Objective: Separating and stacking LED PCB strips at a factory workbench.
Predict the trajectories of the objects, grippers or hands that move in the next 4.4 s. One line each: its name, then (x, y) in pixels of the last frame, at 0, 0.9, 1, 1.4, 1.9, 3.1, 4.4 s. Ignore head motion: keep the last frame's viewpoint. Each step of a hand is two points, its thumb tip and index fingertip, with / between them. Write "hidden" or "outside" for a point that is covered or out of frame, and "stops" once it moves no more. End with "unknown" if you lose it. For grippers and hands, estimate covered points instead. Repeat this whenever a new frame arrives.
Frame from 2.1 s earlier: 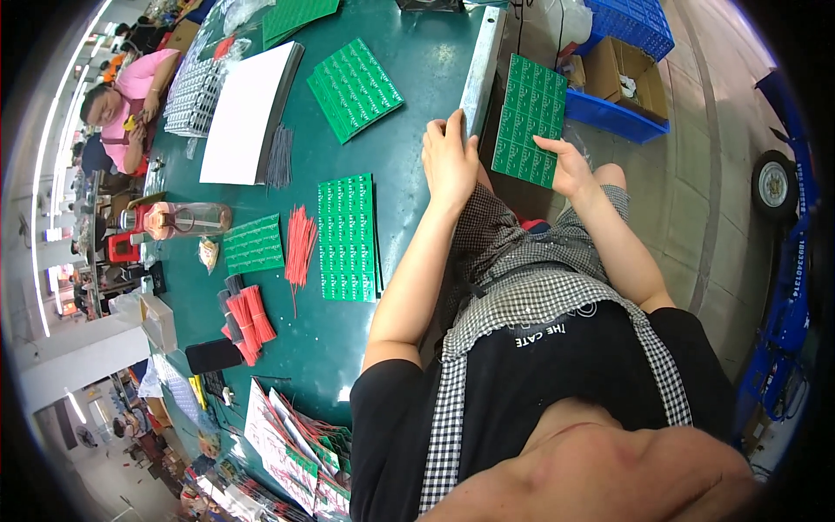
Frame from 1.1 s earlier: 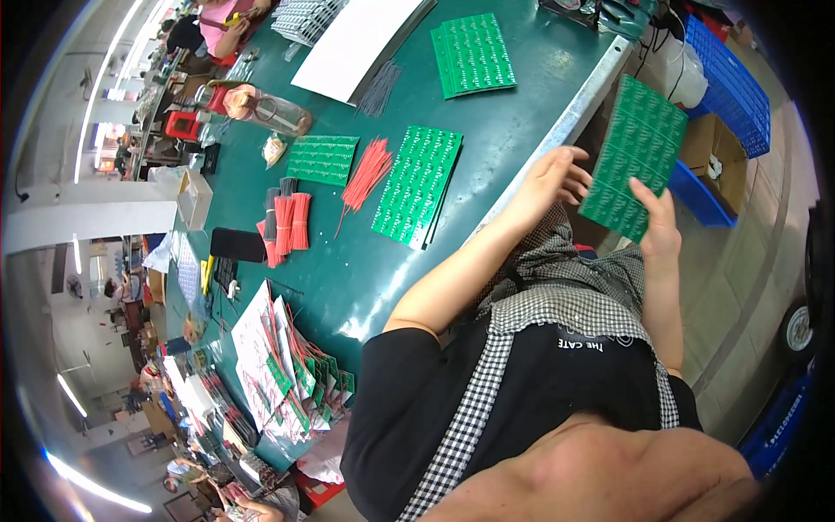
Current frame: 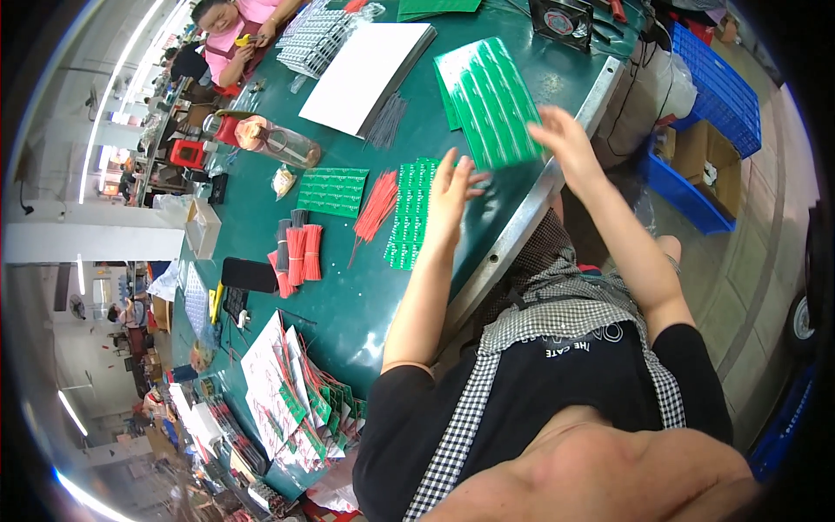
green PCB panel: (489, 104) (583, 202) (582, 201) (581, 202) (579, 200) (593, 196) (618, 205)
left hand: (470, 168)/(453, 150) (549, 191)/(545, 161) (548, 191)/(544, 160) (549, 192)/(544, 161) (547, 193)/(543, 161) (572, 164)/(578, 140) (592, 186)/(581, 189)
right hand: (526, 131)/(524, 118) (599, 179)/(591, 173) (598, 179)/(591, 172) (598, 181)/(590, 173) (596, 180)/(587, 172) (599, 189)/(586, 177) (625, 211)/(613, 190)

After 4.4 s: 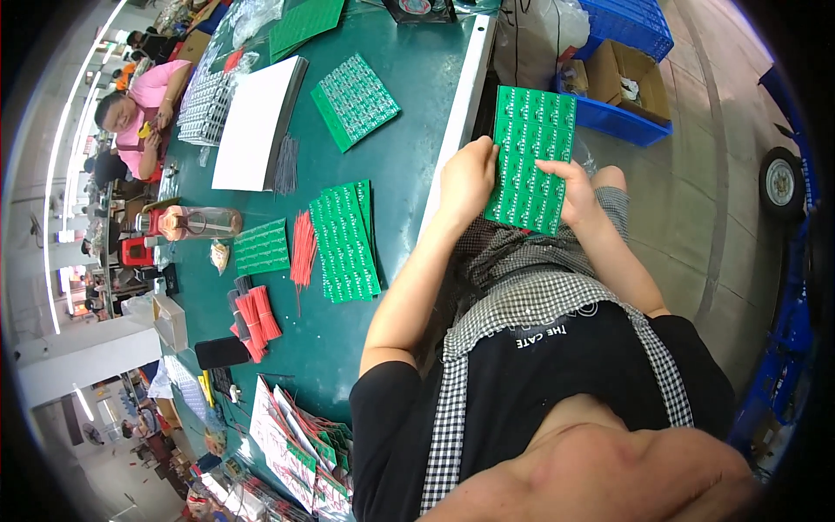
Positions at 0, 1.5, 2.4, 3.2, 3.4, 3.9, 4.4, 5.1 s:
green PCB panel: (531, 159) (500, 172) (498, 165) (504, 160) (506, 163) (493, 169) stops
left hand: (497, 151)/(488, 159) (462, 155)/(450, 133) (454, 152)/(452, 130) (463, 154)/(467, 125) (460, 153)/(463, 123) (469, 156)/(464, 125) (474, 153)/(461, 120) (481, 153)/(466, 119)
right hand: (541, 162)/(522, 146) (502, 158)/(495, 151) (496, 146)/(487, 139) (500, 151)/(489, 136) (502, 149)/(490, 143) (495, 160)/(488, 147) (490, 101)/(496, 100) (493, 84)/(490, 103)

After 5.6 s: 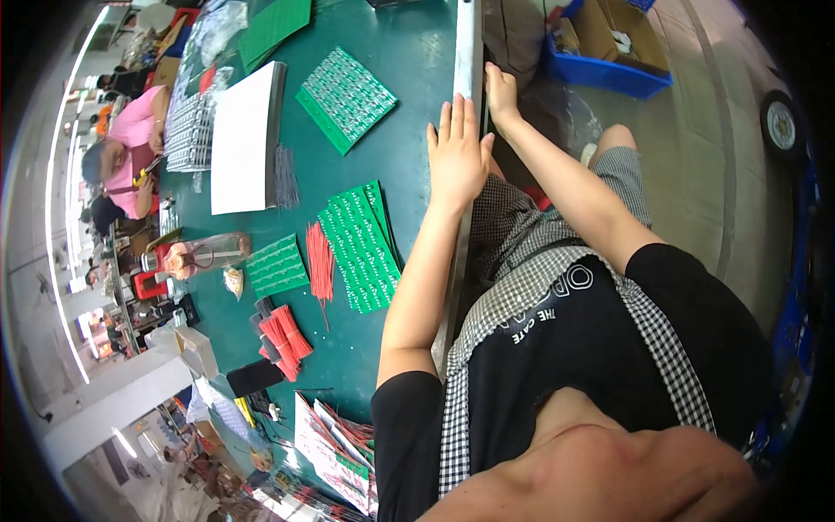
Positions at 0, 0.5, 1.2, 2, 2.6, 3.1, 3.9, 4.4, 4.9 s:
green PCB panel: (487, 124) (537, 167) (546, 153) (535, 151) (504, 130) (495, 128) (487, 128) (542, 122) (545, 128)
left hand: (488, 135)/(465, 100) (515, 140)/(515, 156) (510, 144)/(518, 166) (505, 187)/(501, 181) (465, 165)/(445, 145) (452, 126)/(444, 112) (458, 123)/(451, 106) (515, 149)/(506, 156) (496, 161)/(497, 150)
right hand: (487, 60)/(483, 84) (496, 53)/(513, 89) (522, 41)/(532, 78) (556, 143)/(530, 136) (504, 122)/(493, 116) (495, 123)/(486, 117) (493, 125)/(475, 128) (543, 124)/(536, 113) (550, 130)/(538, 118)

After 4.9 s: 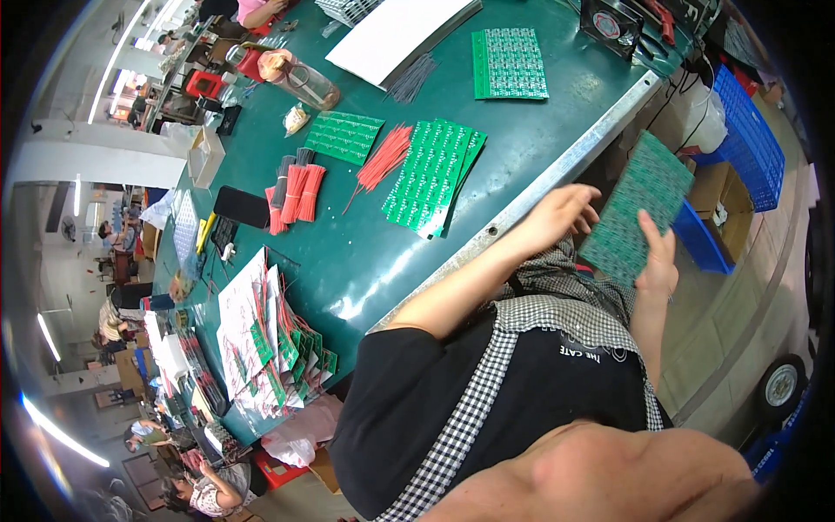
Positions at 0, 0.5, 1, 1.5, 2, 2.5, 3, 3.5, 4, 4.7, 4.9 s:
green PCB panel: (635, 209) (437, 180) (434, 174) stops
green PCB panel: (514, 64) (516, 66) (569, 150) (589, 208) (593, 204) (590, 203) (593, 200) (595, 206) (599, 201) (585, 200) (585, 200)
left hand: (588, 198)/(591, 194) (417, 187)/(401, 160) (535, 160)/(520, 123) (564, 176)/(563, 145) (566, 178)/(568, 148) (565, 177)/(566, 147) (565, 168)/(574, 149) (590, 184)/(593, 151) (597, 198)/(594, 145) (577, 199)/(580, 141) (575, 197)/(580, 140)
right hand: (640, 212)/(636, 199) (525, 82)/(555, 62) (567, 198)/(574, 172) (606, 197)/(600, 190) (604, 189)/(600, 183) (604, 190)/(599, 184) (597, 188)/(595, 177) (603, 193)/(591, 189) (615, 181)/(611, 186) (592, 195)/(594, 188) (588, 195)/(582, 186)

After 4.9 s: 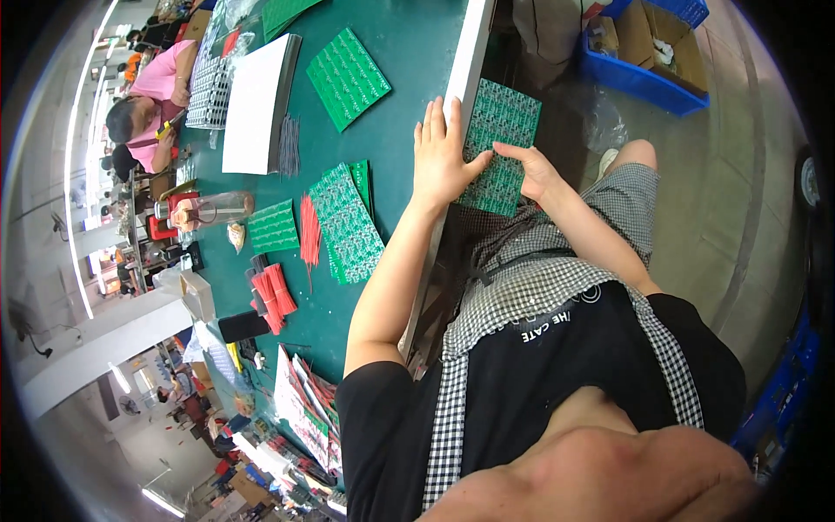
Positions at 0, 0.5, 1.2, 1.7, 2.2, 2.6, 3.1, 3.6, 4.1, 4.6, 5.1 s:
green PCB panel: (500, 147) (496, 150) (484, 116) (535, 187) (527, 156) (499, 148) (504, 145) (503, 146) (503, 138) stops
left hand: (488, 152)/(452, 97) (484, 155)/(452, 101) (487, 150)/(460, 100) (500, 150)/(478, 112) (496, 193)/(481, 182) (466, 141)/(448, 112) (467, 138)/(447, 108) (466, 139)/(448, 108) (456, 133)/(448, 106) (467, 126)/(462, 92) (470, 118)/(459, 85)
right hand: (498, 142)/(490, 134) (492, 145)/(484, 133) (479, 135)/(463, 122) (533, 192)/(523, 178) (545, 144)/(520, 131) (502, 130)/(494, 126) (506, 126)/(498, 123) (507, 125)/(499, 123) (502, 119)/(497, 114) (500, 127)/(491, 114) (495, 122)/(508, 106)

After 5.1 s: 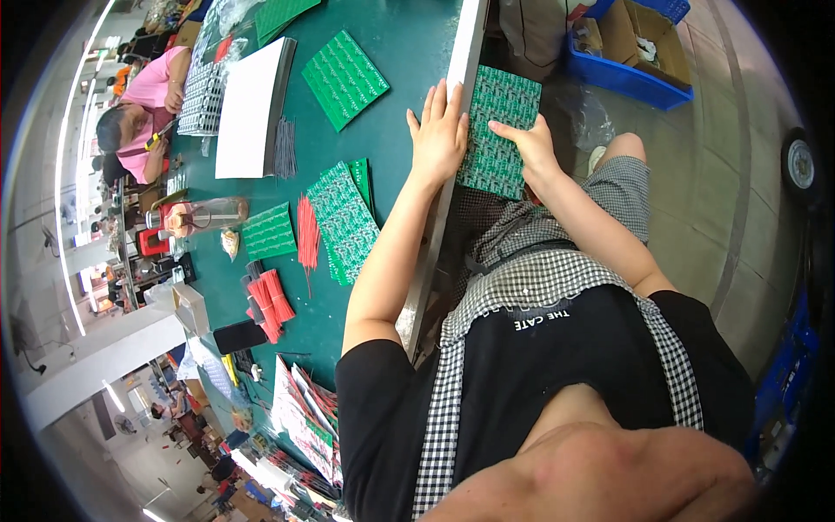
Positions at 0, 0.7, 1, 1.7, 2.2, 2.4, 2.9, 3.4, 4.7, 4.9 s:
green PCB panel: (500, 133) (495, 131) (499, 131) (495, 101) (512, 140) (518, 157) (507, 140) (514, 132) (505, 123) (501, 122)
left hand: (467, 117)/(456, 85) (476, 122)/(458, 83) (478, 121)/(461, 82) (489, 123)/(468, 80) (495, 118)/(485, 132) (504, 131)/(499, 151) (477, 164)/(473, 164) (457, 149)/(444, 136) (490, 167)/(435, 128) (484, 168)/(430, 134)
right hand: (491, 120)/(503, 105) (494, 121)/(502, 106) (501, 49)/(509, 63) (500, 43)/(492, 66) (486, 32)/(498, 63) (480, 41)/(496, 80) (524, 36)/(518, 55) (516, 121)/(509, 113) (501, 112)/(499, 104) (498, 114)/(496, 104)

